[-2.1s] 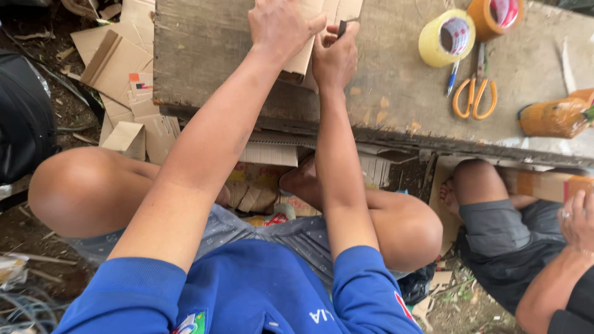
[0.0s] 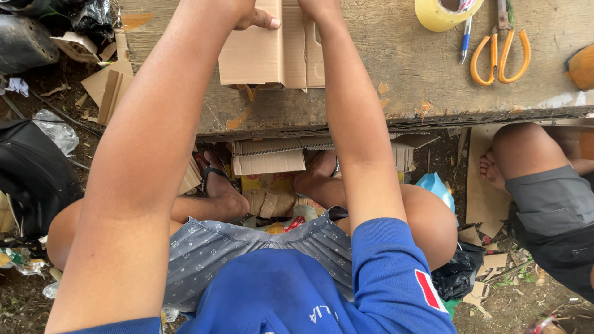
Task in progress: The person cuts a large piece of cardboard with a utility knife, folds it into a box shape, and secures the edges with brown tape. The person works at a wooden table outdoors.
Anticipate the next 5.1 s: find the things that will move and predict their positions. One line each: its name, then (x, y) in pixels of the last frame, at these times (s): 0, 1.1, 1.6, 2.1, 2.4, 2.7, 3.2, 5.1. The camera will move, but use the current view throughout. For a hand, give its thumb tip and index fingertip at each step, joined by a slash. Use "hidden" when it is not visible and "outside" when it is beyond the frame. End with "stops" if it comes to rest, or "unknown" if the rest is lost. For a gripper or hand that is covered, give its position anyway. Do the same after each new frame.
cardboard box with orange stripe: (260, 45) (257, 46) (257, 45) (259, 47) (263, 44) (267, 39) stops
left hand: (277, 26)/(235, 22) (277, 24)/(238, 14) (277, 30)/(239, 14) (272, 32)/outside (275, 29)/outside (276, 26)/outside (278, 22)/outside (294, 18)/(265, 15)
right hand: (324, 3)/(322, 10) outside outside outside outside outside outside (317, 66)/(325, 76)

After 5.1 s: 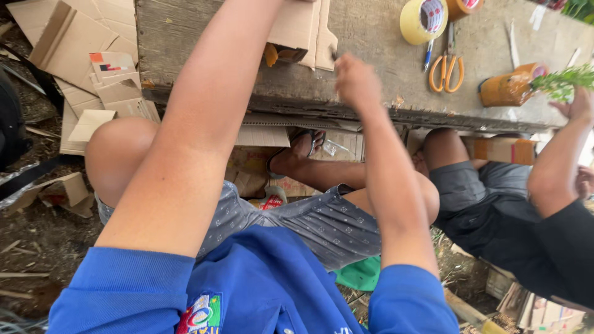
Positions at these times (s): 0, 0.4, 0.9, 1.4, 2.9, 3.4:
cardboard box with orange stripe: (295, 24) (302, 29) (303, 28) (302, 33) (312, 35) (316, 35)
small knife blade: (334, 54) hidden hidden hidden (369, 38) (381, 32)
notched cardboard strip: (325, 32) (325, 32) (358, 26) (379, 79) (414, 90) (414, 90)
left hand: (325, 15)/(294, 5) (319, 25)/(283, 10) (325, 21)/(282, 1) (323, 23)/(286, 7) (334, 17)/outside (338, 21)/outside
right hand: (338, 62)/(340, 72) (343, 59)/(356, 56) (373, 37)/(376, 33) (401, 103)/(402, 100) (365, 48)/(372, 47) (391, 21)/(384, 28)

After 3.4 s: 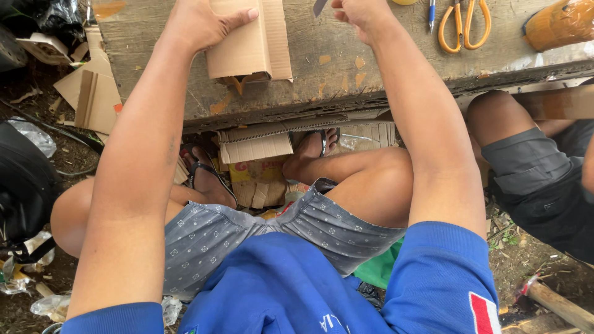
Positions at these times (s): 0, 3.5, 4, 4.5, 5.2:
cardboard box with orange stripe: (246, 39) (252, 48) (253, 51) (251, 48) (249, 40)
small knife blade: (319, 6) (343, 36) stops
left hand: (256, 18)/(225, 3) (255, 29)/(228, 15) (254, 35)/(225, 17) (256, 35)/(224, 14) (254, 31)/(218, 6)

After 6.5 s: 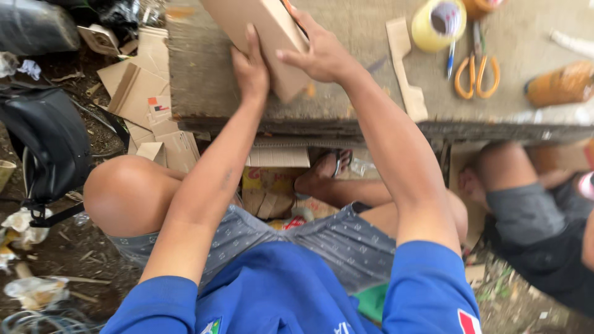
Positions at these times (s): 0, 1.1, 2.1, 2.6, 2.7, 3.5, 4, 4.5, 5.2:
cardboard box with orange stripe: (262, 35) (283, 46) (288, 43) (285, 41) (282, 43) (288, 35) (279, 48) (294, 43) (293, 43)
brown tape roll: (483, 6) (483, 6) (483, 6) (483, 6) (483, 6) (483, 6) outside outside outside
left hand: (251, 31)/(252, 33) (261, 31)/(257, 7) (284, 76)/(291, 25) (298, 73)/(291, 18) (293, 75)/(291, 19) (290, 69)/(295, 19) (279, 78)/(288, 24) (291, 74)/(292, 19) (290, 77)/(285, 49)
right hand: (281, 58)/(292, 6) (324, 37)/(330, 12) (315, 75)/(309, 6) (313, 71)/(310, 17) (313, 70)/(314, 21) (371, 2)/outside (481, 15)/outside outside (312, 16)/outside

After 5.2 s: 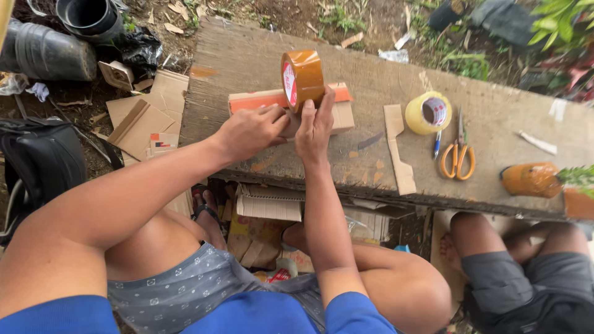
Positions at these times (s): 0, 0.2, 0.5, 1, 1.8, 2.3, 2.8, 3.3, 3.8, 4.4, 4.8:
brown tape roll: (303, 80) (303, 73) (290, 77) (282, 80) (287, 78) (288, 82) (286, 86) (294, 92) (290, 93) (296, 96) (295, 99)
left hand: (283, 142)/(282, 117) (275, 99)/(266, 98) (278, 37)/(276, 44) (271, 77)/(265, 71) (289, 82)/(272, 79) (182, 35)/(159, 29) (278, 133)/(267, 69) (282, 141)/(274, 78) (289, 54)/(288, 48) (306, 64)/(295, 68) (308, 67)/(306, 59)
right hand: (311, 99)/(315, 82) (307, 98)/(308, 83) (302, 98)/(304, 83) (297, 100)/(299, 83) (292, 101)/(298, 79) (292, 103)/(293, 82) (296, 102)/(300, 79) (308, 83)/(301, 73) (304, 87)/(297, 106) stops

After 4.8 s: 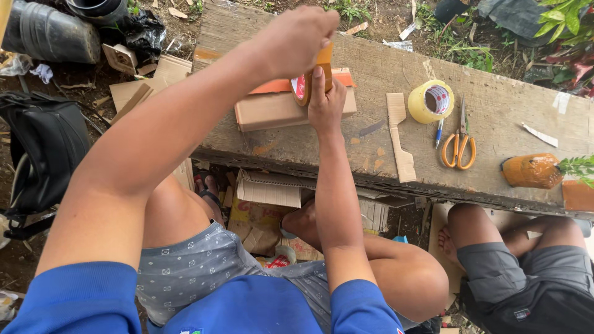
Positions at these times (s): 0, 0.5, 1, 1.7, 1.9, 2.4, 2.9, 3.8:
cardboard box with orange stripe: (291, 104) (291, 104) (291, 104) (291, 104) (291, 104) (291, 104) (302, 102) (304, 90)
brown tape roll: (311, 79) (314, 74) (313, 57) (302, 63) (312, 80) (320, 73) (322, 69) (326, 63)
left hand: (323, 49)/(321, 40) (326, 32)/(317, 26) (304, 45)/(312, 42) (306, 73)/(316, 68) (306, 77)/(307, 73) (305, 65)/(313, 60) (296, 119)/(289, 69) (308, 114)/(298, 58)
right hand: (319, 70)/(310, 92) (311, 73)/(312, 69) (299, 86)/(314, 68) (302, 85)/(307, 75) (318, 89)/(322, 71) (332, 88)/(321, 85) (335, 68)/(322, 80) (335, 43)/(322, 54)

